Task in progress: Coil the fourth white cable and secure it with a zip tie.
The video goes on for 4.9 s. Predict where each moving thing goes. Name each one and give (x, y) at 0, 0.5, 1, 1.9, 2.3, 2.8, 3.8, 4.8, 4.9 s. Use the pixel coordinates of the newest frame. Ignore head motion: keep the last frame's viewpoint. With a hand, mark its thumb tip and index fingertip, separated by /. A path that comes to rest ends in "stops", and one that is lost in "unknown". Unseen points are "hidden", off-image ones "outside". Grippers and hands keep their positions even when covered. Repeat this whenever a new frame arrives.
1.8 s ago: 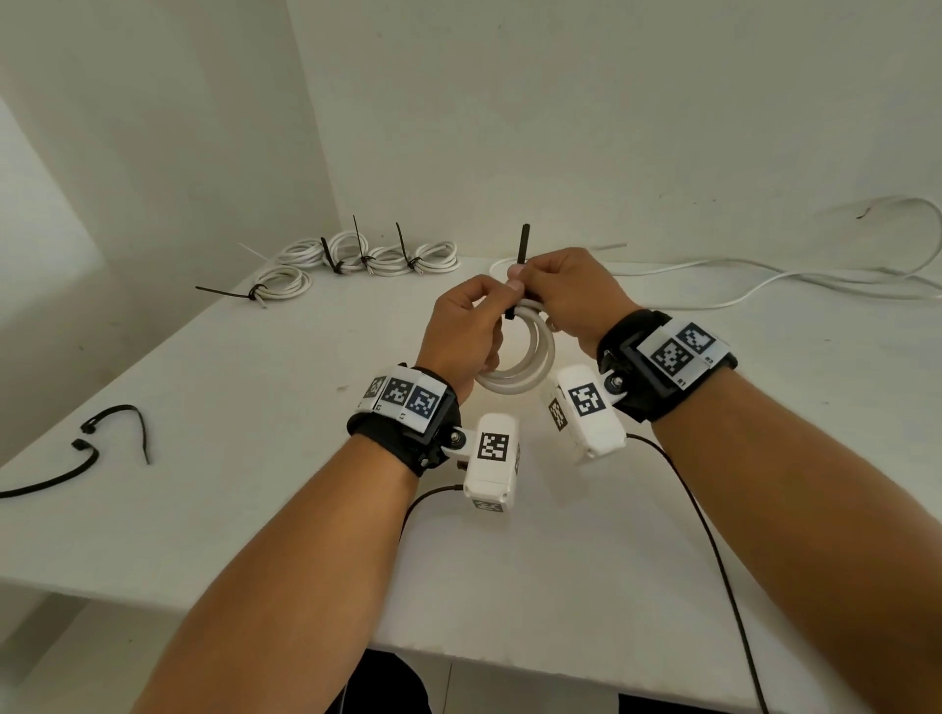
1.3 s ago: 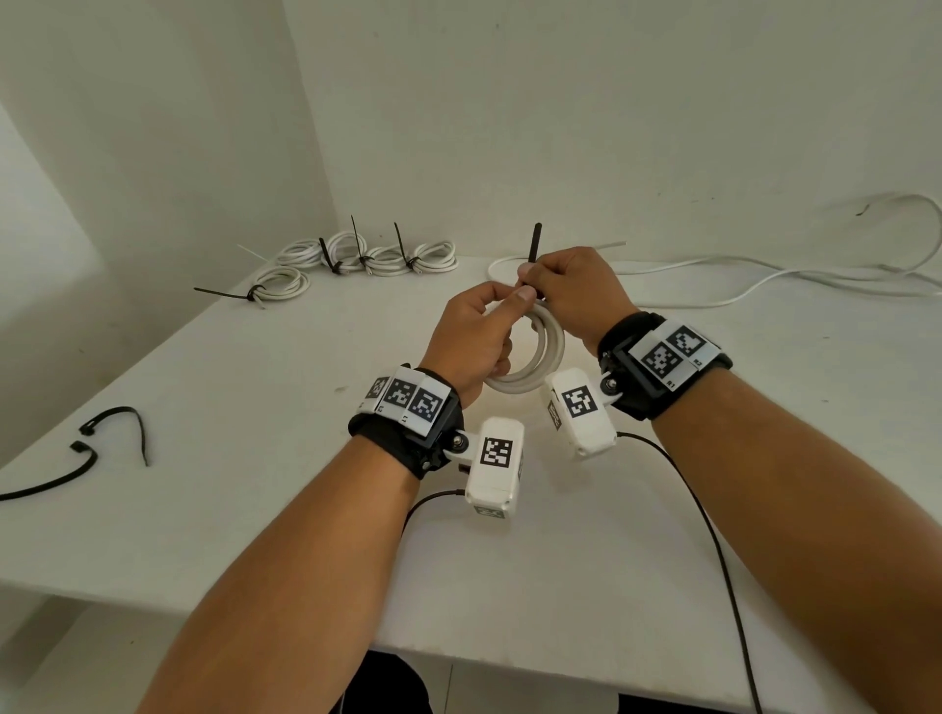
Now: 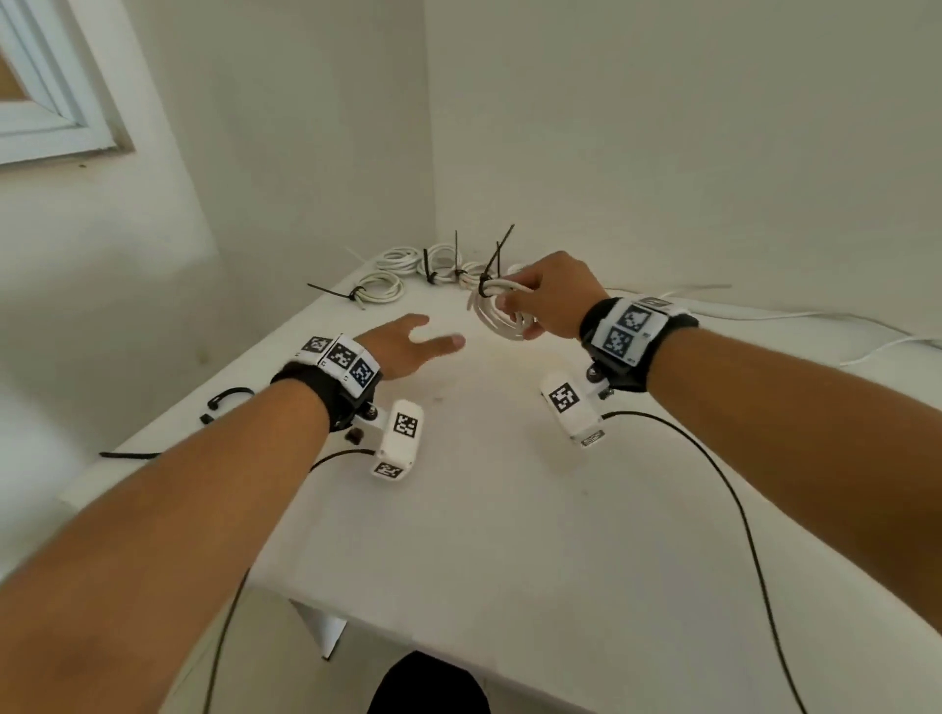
white cable: (502, 309) (415, 296) (411, 303) (433, 301) stops
black zip tie: (493, 262) (395, 270) (388, 277) (395, 280) stops
white cable: (765, 317) (765, 317) (765, 317) (765, 317) (607, 294) (579, 305) (713, 319) (670, 374) (668, 391)
left hand: (462, 335)/(426, 319) (428, 408)/(394, 343) (426, 410)/(394, 344) (539, 409)/(500, 346) (535, 410)/(501, 343) (524, 368)/(496, 339) (594, 294)/(597, 326) (592, 277)/(599, 309) (603, 294)/(604, 333)
right hand: (497, 300)/(496, 301) (422, 302)/(425, 289) (423, 310)/(419, 288) (626, 332)/(630, 335) (604, 327)/(610, 317) (557, 317)/(563, 320) (621, 280)/(626, 295) (610, 363)/(607, 378) (615, 375)/(614, 389)

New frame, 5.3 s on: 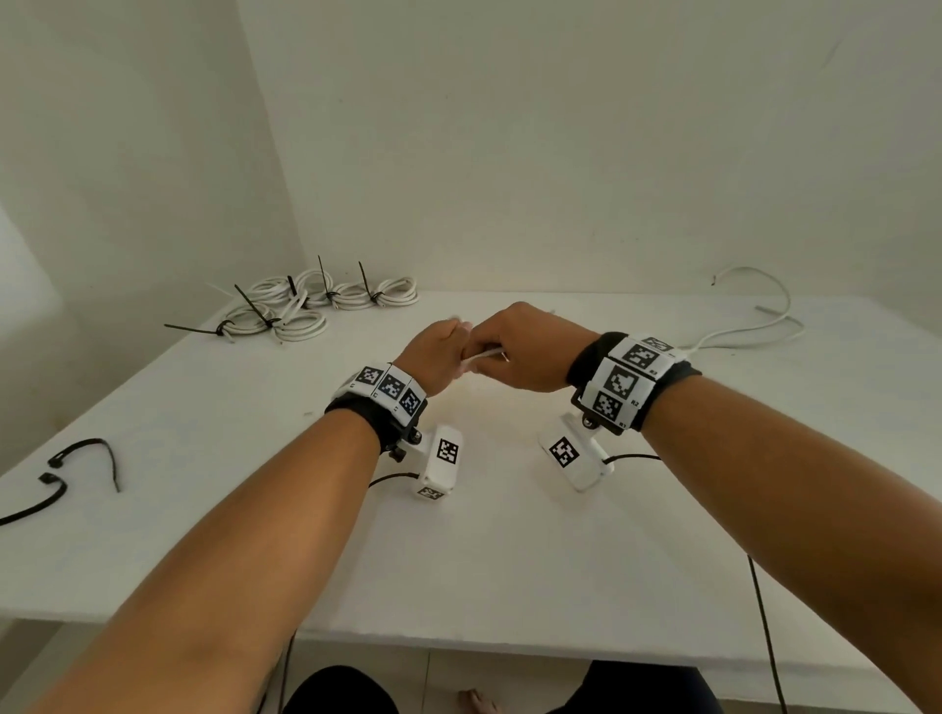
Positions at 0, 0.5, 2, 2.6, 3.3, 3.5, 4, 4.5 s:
white cable: (480, 356) (507, 312) (493, 342) (487, 304) (466, 328) (468, 341) (484, 343) (489, 335)
left hand: (465, 332)/(464, 355) (491, 308)/(485, 343) (476, 312)/(472, 351) (469, 281)/(464, 320) (442, 240)/(453, 266) (464, 262)/(465, 291) (476, 322)/(478, 328) (493, 299)/(479, 345)
right hand: (476, 358)/(486, 368) (511, 300)/(509, 299) (488, 334)/(486, 336) (505, 279)/(501, 290) (469, 334)/(473, 354) (474, 348)/(478, 362) (483, 349)/(483, 354) (495, 313)/(501, 310)

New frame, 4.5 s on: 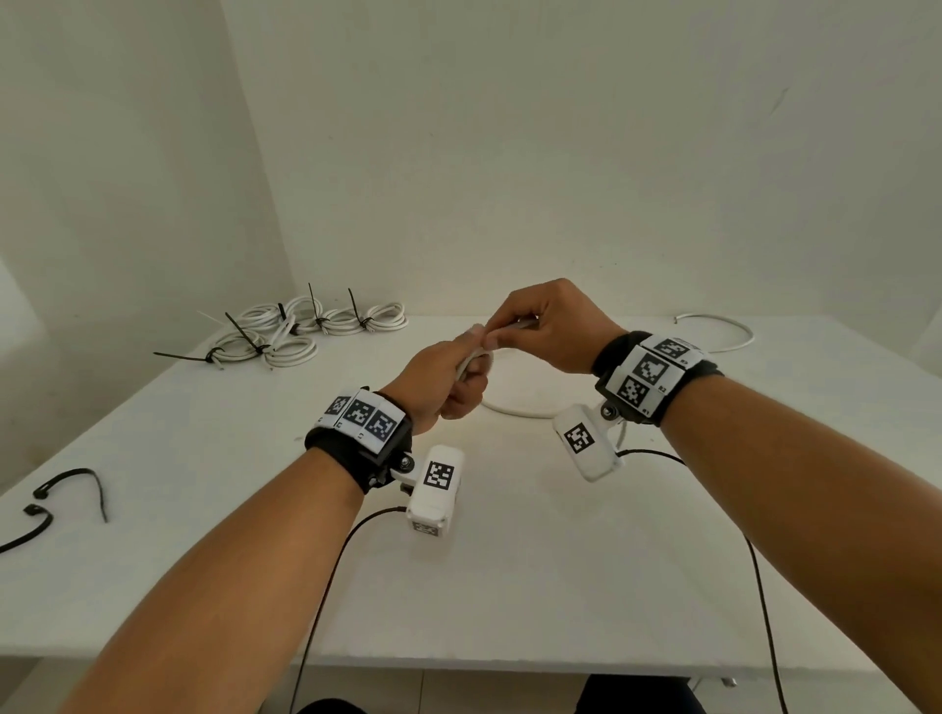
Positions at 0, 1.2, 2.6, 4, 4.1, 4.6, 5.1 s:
white cable: (475, 358) (448, 315) (490, 369) (392, 363) (371, 363) (162, 410) outside
left hand: (479, 323)/(467, 367) (469, 302)/(460, 318) (478, 325)/(460, 361) (374, 321)/(376, 337) (349, 328)/(349, 343) (140, 375)/(117, 396) outside
right hand: (481, 336)/(487, 334) (477, 376)/(464, 386) (500, 325)/(481, 322) (400, 346)/(392, 318) (378, 355)/(367, 322) (208, 380)/(199, 386) (123, 468)/(83, 480)

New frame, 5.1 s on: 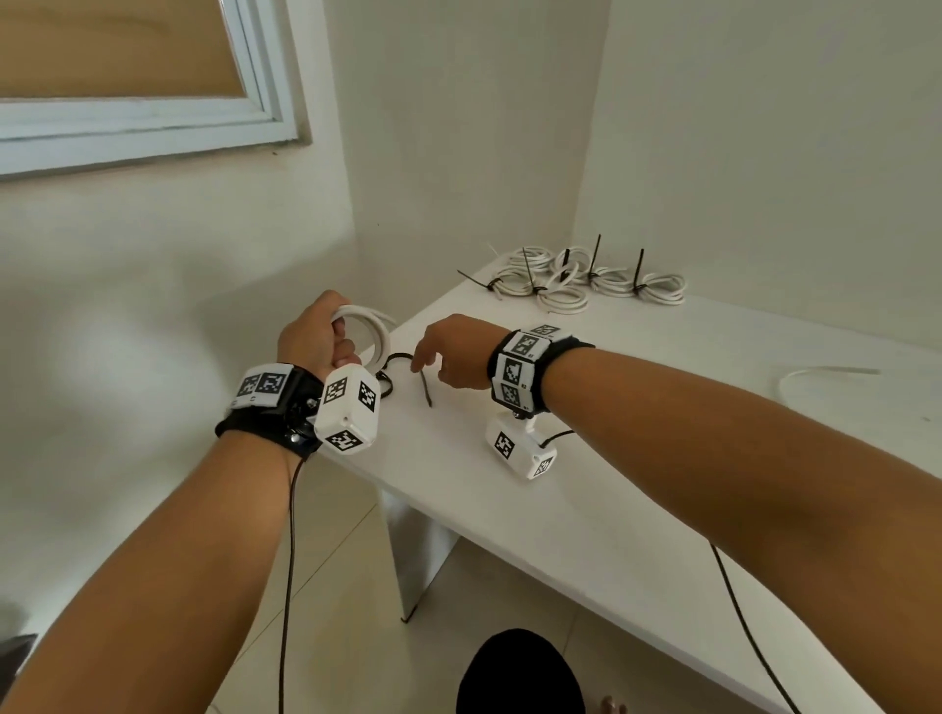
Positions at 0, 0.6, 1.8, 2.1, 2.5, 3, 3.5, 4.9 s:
white cable: (362, 339) (385, 327) (682, 344) (778, 377) (774, 390) (759, 416) (778, 412) (773, 398)
black zip tie: (411, 358) (436, 391) (705, 314) (808, 336) (811, 366) (810, 385) (810, 404) (793, 323)
left hand: (349, 307)/(336, 324) (373, 296)/(359, 314) (672, 305)/(667, 322) (757, 314)/(772, 365) (761, 343)/(767, 361) (763, 368)/(762, 386) (764, 364)/(783, 389) (758, 351)/(769, 368)
right hand: (446, 367)/(415, 365) (445, 391)/(436, 395) (699, 321)/(695, 342) (797, 351)/(801, 376) (805, 373)/(809, 387) (812, 372)/(809, 393) (783, 418)/(778, 414) (774, 363)/(786, 368)

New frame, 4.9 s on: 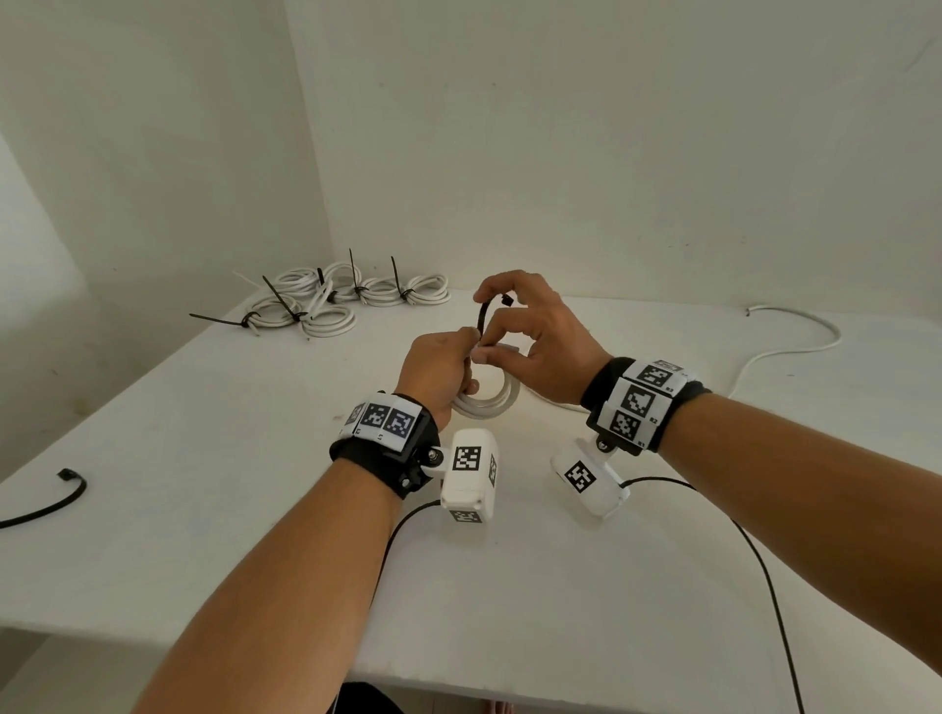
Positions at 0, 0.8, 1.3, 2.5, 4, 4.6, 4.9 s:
white cable: (489, 383) (483, 381) (485, 380) (515, 337) (517, 337) (542, 352) (550, 354)
black zip tie: (484, 312) (486, 336) (492, 347) (527, 315) (522, 299) (552, 304) (556, 303)
left hand: (473, 341)/(483, 356) (482, 321)/(491, 341) (486, 322)/(498, 316) (508, 296)/(515, 303) (513, 296)/(518, 304) (537, 309)/(546, 317) (537, 303)/(554, 325)
right hand: (475, 353)/(488, 353) (488, 326)/(493, 338) (493, 322)/(506, 333) (533, 294)/(540, 297) (522, 298)/(533, 301) (551, 278)/(546, 296) (564, 275)/(556, 299)

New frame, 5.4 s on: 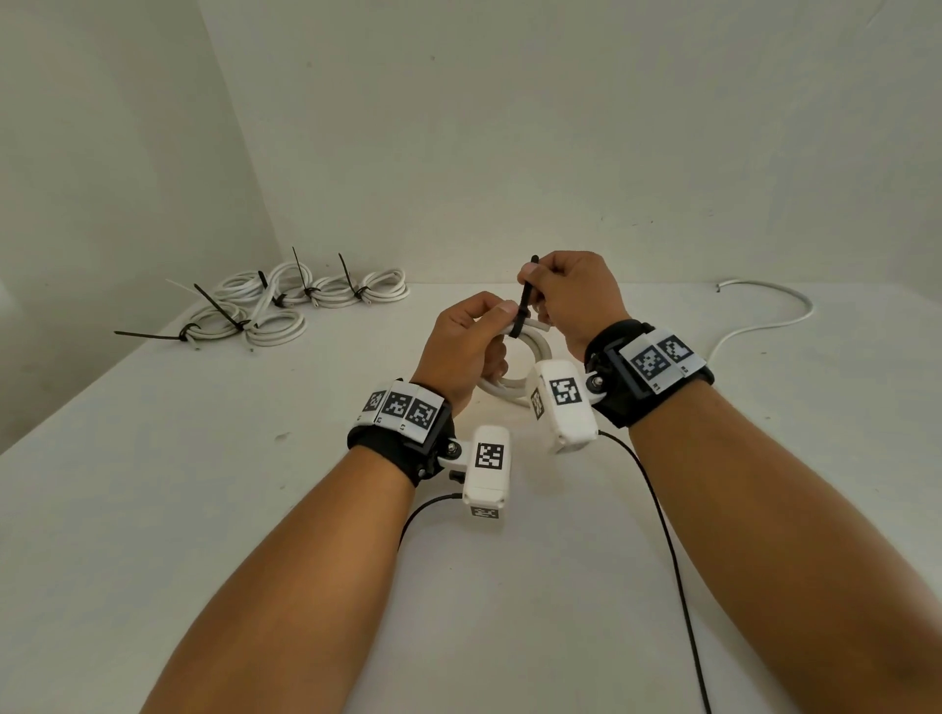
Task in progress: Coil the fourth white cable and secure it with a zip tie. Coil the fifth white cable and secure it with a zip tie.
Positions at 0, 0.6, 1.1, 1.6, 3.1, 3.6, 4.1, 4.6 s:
white cable: (518, 361) (508, 359) (486, 338) (418, 348) (332, 324) stops
black zip tie: (524, 299) (519, 288) (492, 293) (436, 300) (292, 317) stops
white cable: (723, 339) (723, 339) (723, 339) (723, 339) (723, 339) (723, 339) (552, 360) (540, 279)
left hand: (511, 308)/(510, 327) (522, 329)/(511, 326) (491, 308)/(487, 313) (353, 384)/(328, 350) (302, 433)/(257, 372) (304, 432)/(257, 372) (336, 389)/(308, 354) (513, 307)/(532, 352)
right hand: (529, 268)/(523, 288) (507, 282)/(503, 310) (492, 274)/(486, 315) (418, 336)/(419, 340) (350, 328)/(365, 324) (477, 366)/(490, 360) (451, 331)/(452, 335) (560, 266)/(556, 276)

